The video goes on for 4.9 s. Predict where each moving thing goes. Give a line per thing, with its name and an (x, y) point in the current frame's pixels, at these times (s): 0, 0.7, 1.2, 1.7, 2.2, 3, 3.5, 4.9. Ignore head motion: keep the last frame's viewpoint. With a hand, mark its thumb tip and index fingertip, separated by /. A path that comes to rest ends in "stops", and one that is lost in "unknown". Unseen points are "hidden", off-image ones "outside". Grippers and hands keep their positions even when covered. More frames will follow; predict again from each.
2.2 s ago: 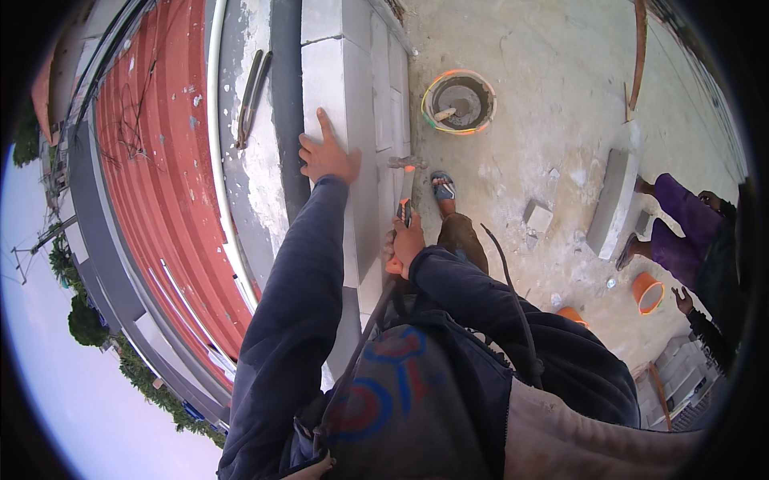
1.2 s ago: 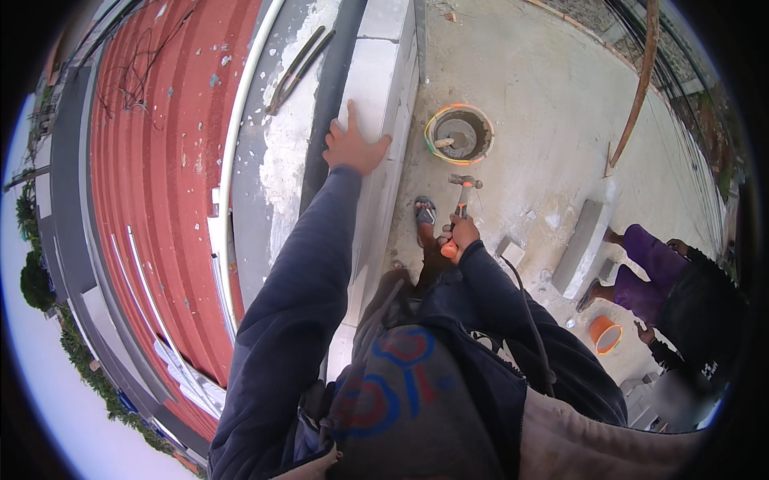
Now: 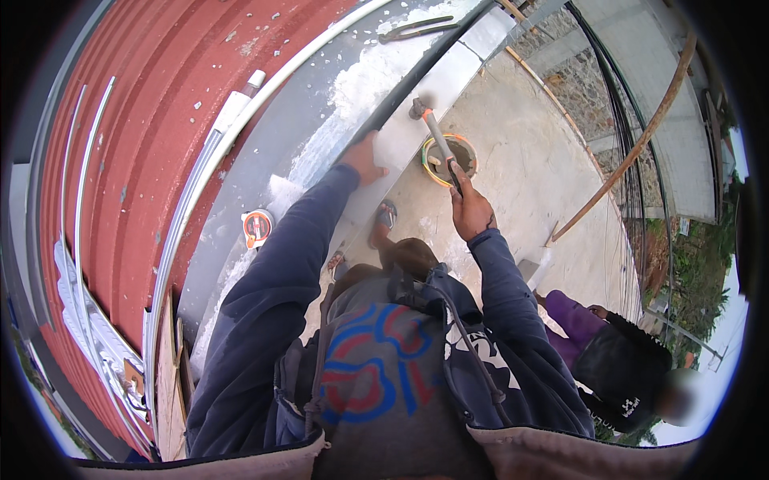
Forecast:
hammer with orange and black handle: (440, 142) (469, 219) (460, 259) (452, 290) (487, 160) (508, 66) (505, 94) (442, 141)
left hand: (387, 171)/(372, 130) (389, 165)/(373, 124) (357, 206)/(341, 171) (348, 210)/(339, 182) (429, 134)/(427, 116) (459, 70)/(441, 52) (383, 156)/(365, 142) (367, 169)/(350, 151)
right hand: (456, 192)/(457, 164) (461, 253)/(466, 256) (442, 307)/(450, 311) (448, 307)/(456, 310) (482, 195)/(487, 193) (524, 100)/(521, 84) (521, 126)/(517, 112) (472, 168)/(470, 153)

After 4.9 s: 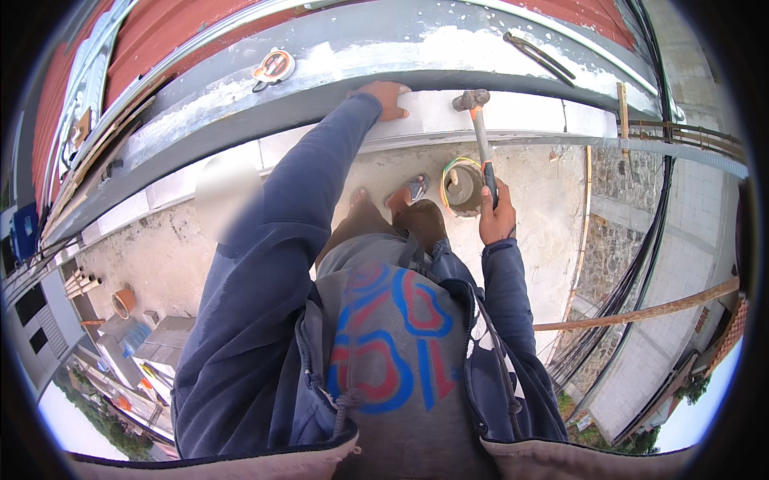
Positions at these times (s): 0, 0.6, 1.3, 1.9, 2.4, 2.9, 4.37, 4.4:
hammer with orange and black handle: (483, 144) (510, 137) (436, 37) (445, 37) stops
orange mortar bucket with yellow handle: (464, 187) (464, 187) (464, 187) (464, 187) (464, 187) (464, 187) (314, 261) (301, 265)
trowel with wooden handle: (458, 181) (458, 181) (458, 181) (458, 181) (458, 181) (458, 181) (376, 221) (375, 213)
left hand: (406, 114)/(407, 91) (413, 116)/(415, 91) (288, 237)/(289, 246) (294, 240)/(293, 252) (324, 219)/(317, 223) (441, 186)/(434, 183) (285, 251)/(299, 264) (275, 252)/(290, 265)
right hand: (486, 189)/(495, 180) (505, 180)/(508, 178) (476, 51)/(477, 35) (438, 215)/(442, 207) (413, 271)/(418, 268) (408, 276)/(415, 272) (383, 269)/(382, 251) (374, 268)/(372, 251)

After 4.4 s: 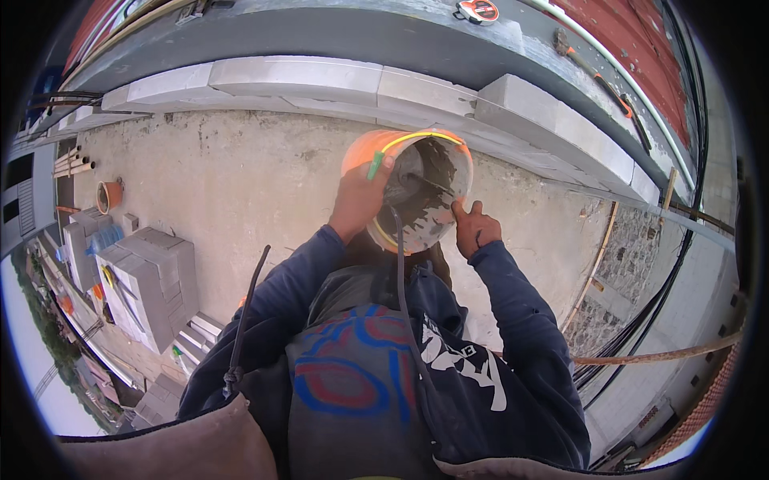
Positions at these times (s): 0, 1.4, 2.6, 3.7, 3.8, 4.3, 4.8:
orange mortar bucket with yellow handle: (412, 190) (351, 184) (377, 150) (318, 214) (315, 221) (293, 201) (289, 163)
trowel with wooden handle: (440, 188) (446, 108) (387, 192) (404, 96) (392, 93) (373, 182) (354, 199)
left hand: (387, 165)/(383, 190) (292, 201)/(306, 201) (332, 149)/(342, 165) (275, 234)/(287, 231) (271, 241)/(283, 237) (257, 203)/(275, 218) (264, 156)/(271, 182)
right hand: (456, 229)/(457, 213) (465, 137)/(468, 124) (415, 200)/(409, 188) (418, 107)/(419, 95) (403, 101)/(404, 89) (369, 178)/(361, 165) (349, 208)/(345, 195)

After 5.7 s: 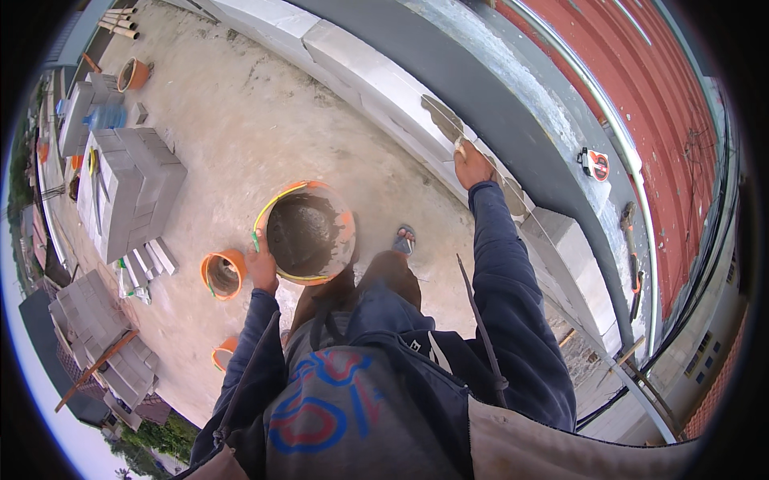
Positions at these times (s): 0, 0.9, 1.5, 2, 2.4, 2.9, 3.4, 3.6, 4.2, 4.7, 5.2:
orange mortar bucket with yellow handle: (305, 233) (308, 217) (323, 220) (340, 238) (403, 243) (455, 249) (410, 238) (396, 235) (382, 203) (365, 187) (339, 169)
trowel with wooden handle: (448, 127) (418, 118) (427, 143) (474, 236) (441, 273) (437, 281) (490, 277) (520, 257) (560, 282) (578, 245) (556, 223)
left hand: (259, 231)/(272, 237) (256, 210)/(268, 210) (275, 207)/(287, 214) (289, 223)/(299, 226) (367, 204)/(358, 231) (440, 207)/(422, 224) (358, 221)/(364, 218) (346, 218)/(350, 218) (332, 184)/(337, 198) (326, 166)/(333, 174) (302, 146)/(307, 163)
right hand: (459, 152)/(465, 141) (413, 153)/(415, 137) (408, 156)/(415, 152) (449, 239)/(449, 238) (446, 270)/(450, 251) (435, 280)/(428, 268) (474, 282)/(471, 277) (497, 261)/(490, 259) (543, 318)/(545, 301) (602, 279)/(597, 262) (568, 241)/(572, 240)

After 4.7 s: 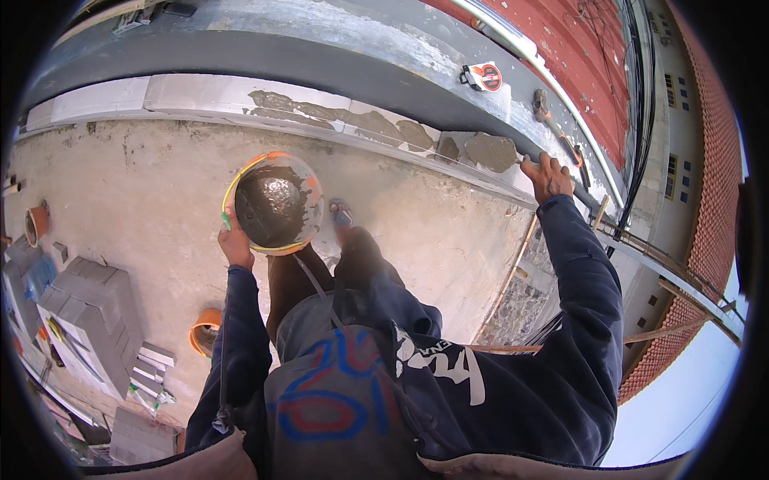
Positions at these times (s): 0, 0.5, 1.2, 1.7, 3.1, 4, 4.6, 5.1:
orange mortar bucket with yellow handle: (273, 203) (244, 202) (309, 202) (357, 219) (376, 226) stops
trowel with wooden handle: (499, 155) (467, 147) (385, 238) (385, 259) hidden (368, 246) stops
long white concrete block: hidden hidden hidden (389, 420) (389, 420) (378, 346) (306, 298) (232, 293)
left hand: (228, 210)/(239, 209) (199, 203)/(212, 212) (302, 189)/(303, 199) (379, 194)/(370, 224) (384, 270)/(375, 261) (347, 379)/(348, 383) (282, 268)/(312, 283) (186, 264)/(223, 269)
right hand: (538, 176)/(526, 161) (488, 157)/(491, 151) (406, 258)/(408, 248) (372, 232)/(379, 234) (352, 410)/(357, 419) (374, 408)/(413, 413) (301, 386)/(342, 375) (209, 368)/(214, 324)

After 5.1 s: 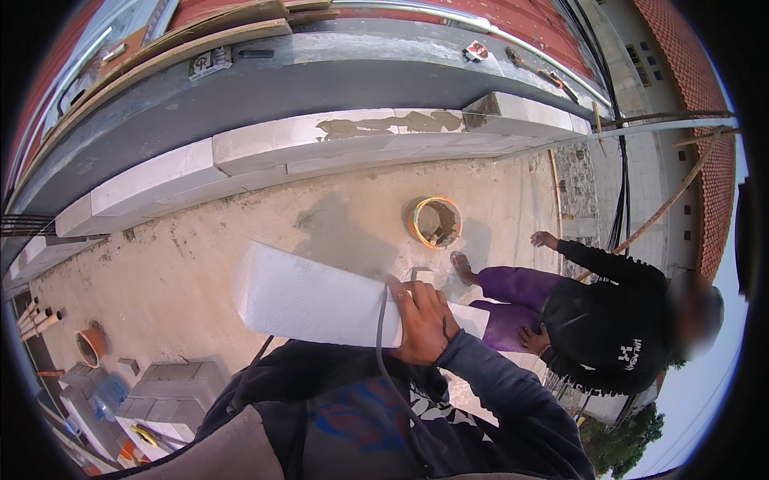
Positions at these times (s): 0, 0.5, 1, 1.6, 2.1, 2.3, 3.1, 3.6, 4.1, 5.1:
long white concrete block: (354, 306) (325, 242) (376, 192) (384, 168) (354, 136) (357, 122) (377, 142) (365, 146) (361, 133) (368, 108)
left hand: (321, 266)/(357, 259) (153, 244)/(168, 214) (232, 131)/(250, 125) (272, 114)/(282, 121) (260, 106)/(272, 120) (261, 101)/(273, 119) (254, 125)/(287, 148) (244, 119)/(274, 126) (246, 110)/(263, 121) (358, 118)/(390, 97)
right hand: (390, 337)/(393, 271) (380, 241)/(318, 171) (421, 80)/(374, 48) (423, 84)/(385, 44) (414, 94)/(374, 45) (419, 95)/(375, 47) (404, 112)/(363, 70) (370, 115)/(345, 91) (347, 110)/(330, 97) (334, 337)/(351, 337)

